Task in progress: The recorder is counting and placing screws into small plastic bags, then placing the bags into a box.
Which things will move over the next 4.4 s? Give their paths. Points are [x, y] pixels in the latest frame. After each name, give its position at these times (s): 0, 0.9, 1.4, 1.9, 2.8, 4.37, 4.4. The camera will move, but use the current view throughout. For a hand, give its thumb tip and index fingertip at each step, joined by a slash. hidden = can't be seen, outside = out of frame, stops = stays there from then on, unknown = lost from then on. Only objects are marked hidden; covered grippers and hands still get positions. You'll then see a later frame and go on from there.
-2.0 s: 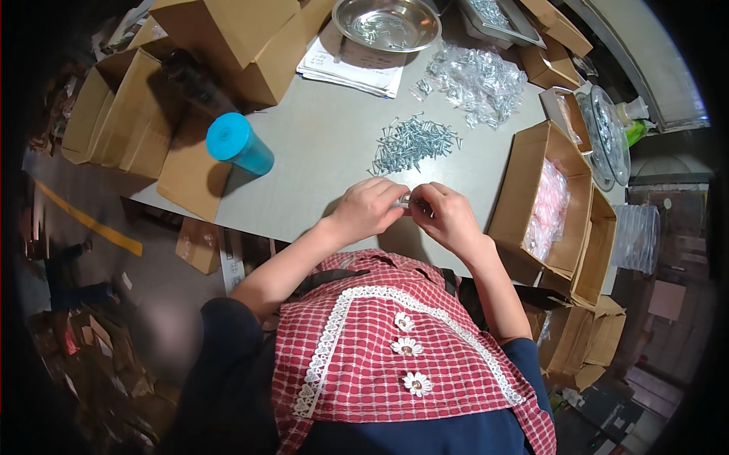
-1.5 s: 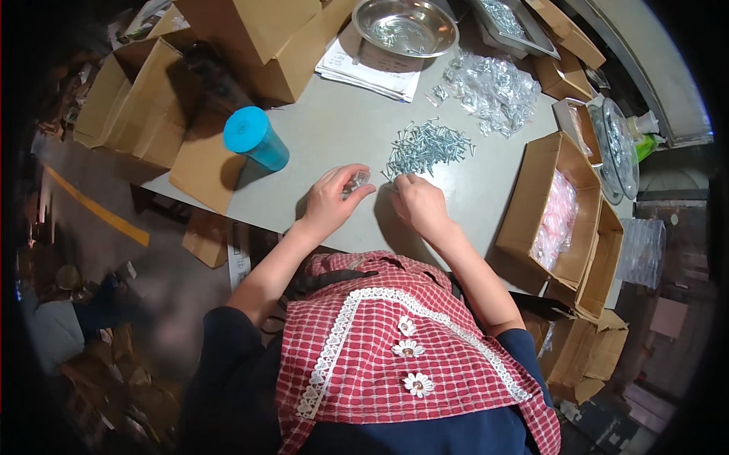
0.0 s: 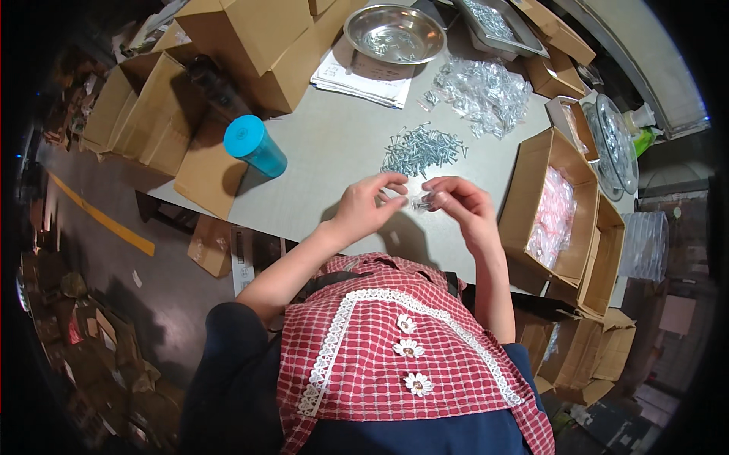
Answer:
small clear zip bag: [421, 200] [447, 236] [509, 260] [574, 318] hidden hidden hidden
small clear zip bag: hidden hidden hidden hidden [562, 256] [546, 232] [545, 232]
left hand: [399, 199]/[403, 181] [453, 217]/[450, 223] [517, 241]/[513, 248] [560, 250]/[554, 245] [556, 237]/[551, 237] [546, 224]/[547, 215] [546, 225]/[547, 216]
right hand: [438, 195]/[432, 191] [461, 222]/[459, 225] [527, 258]/[519, 263] [568, 324]/[566, 317] [572, 280]/[572, 270] [546, 241]/[546, 237] [544, 240]/[543, 238]

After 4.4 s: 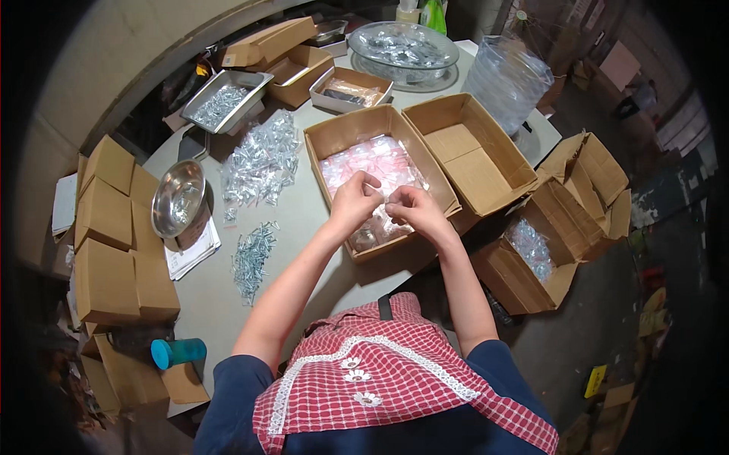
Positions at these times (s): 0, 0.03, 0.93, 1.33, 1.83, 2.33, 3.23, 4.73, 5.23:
left hand: [377, 198]/[373, 189] [377, 198]/[374, 191] [382, 198]/[379, 196] [376, 184]/[371, 179] [383, 202]/[380, 207] [373, 195]/[368, 202] [384, 198]/[385, 198] [379, 201]/[377, 202] [379, 201]/[376, 203]
right hand: [387, 211]/[389, 205] [387, 211]/[389, 207] [395, 198]/[394, 196] [391, 206]/[399, 208] [380, 212]/[390, 211] [375, 206]/[380, 199] [393, 200]/[390, 195] stops

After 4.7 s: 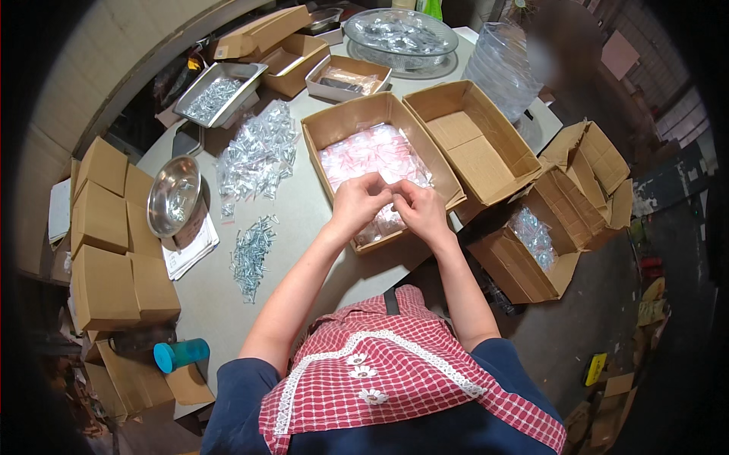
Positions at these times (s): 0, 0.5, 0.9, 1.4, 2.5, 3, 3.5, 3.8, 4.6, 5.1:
small clear zip bag: [392, 196] [392, 195] [395, 195] [396, 196] [317, 264] [279, 302] [269, 300] [267, 307] [272, 302] [278, 307]
left hand: [384, 193]/[382, 194] [384, 193]/[381, 195] [392, 189]/[388, 193] [391, 193]/[383, 193] [324, 270]/[330, 256] [271, 301]/[279, 298] [268, 298]/[272, 293] [271, 305]/[259, 294] [274, 305]/[268, 300] [288, 312]/[286, 307]
right hand: [395, 196]/[393, 192] [396, 192]/[401, 192] [395, 196]/[401, 196] [400, 189]/[405, 190] [328, 272]/[325, 264] [280, 300]/[283, 293] [271, 297]/[268, 297] [275, 312]/[266, 313] [269, 308]/[262, 301] [285, 313]/[273, 315]

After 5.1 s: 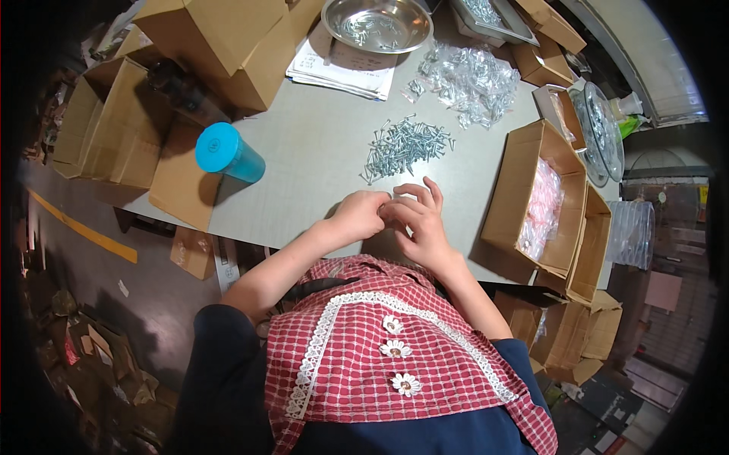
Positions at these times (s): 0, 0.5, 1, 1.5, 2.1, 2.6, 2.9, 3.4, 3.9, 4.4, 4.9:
small clear zip bag: [385, 209] [394, 205] [392, 198] [393, 201] [423, 201] [431, 212] [430, 210] [433, 215] [469, 201] [473, 218] [472, 224]
small bunch of silver screws: hidden hidden [411, 169] [423, 171] [431, 202] [438, 211] [437, 209] [432, 215] [474, 204] [473, 224] [470, 226]
left hand: [381, 220]/[382, 213] [392, 213]/[391, 204] [399, 209]/[389, 203] [409, 213]/[390, 209] [419, 208]/[411, 202] [429, 214]/[435, 204] [427, 215]/[432, 202] [449, 240]/[443, 215] [448, 206]/[446, 189] [478, 205]/[477, 196] [477, 211]/[474, 214]
right hand: [396, 224]/[387, 217] [410, 232]/[393, 217] [412, 170]/[418, 171] [426, 180]/[429, 175] [437, 205]/[437, 198] [440, 217]/[441, 208] [444, 214]/[440, 203] [454, 221]/[447, 208] [487, 203]/[492, 199] [486, 211]/[487, 208] [490, 221]/[489, 217]

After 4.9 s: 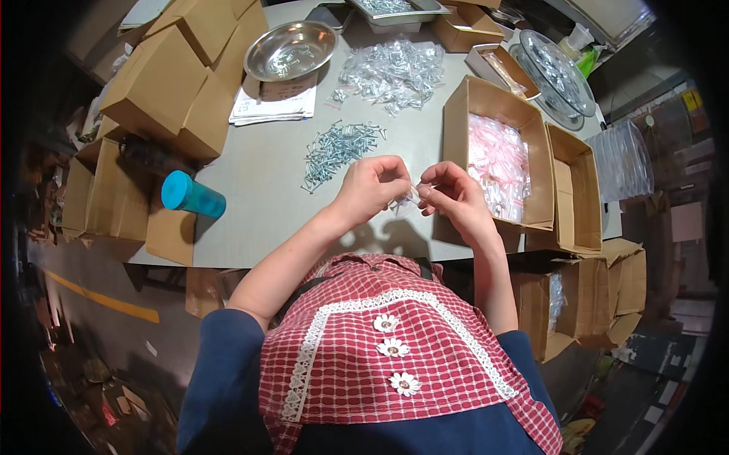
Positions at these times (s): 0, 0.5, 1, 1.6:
small clear zip bag: [407, 199] [422, 216] [489, 241] hidden
small bunch of silver screws: [406, 201] [420, 218] [487, 243] hidden
left hand: [408, 185]/[407, 188] [427, 197]/[424, 203] [499, 221]/[491, 224] [480, 189]/[475, 184]
right hand: [423, 189]/[424, 186] [435, 205]/[433, 214] [500, 237]/[496, 240] [532, 276]/[533, 268]

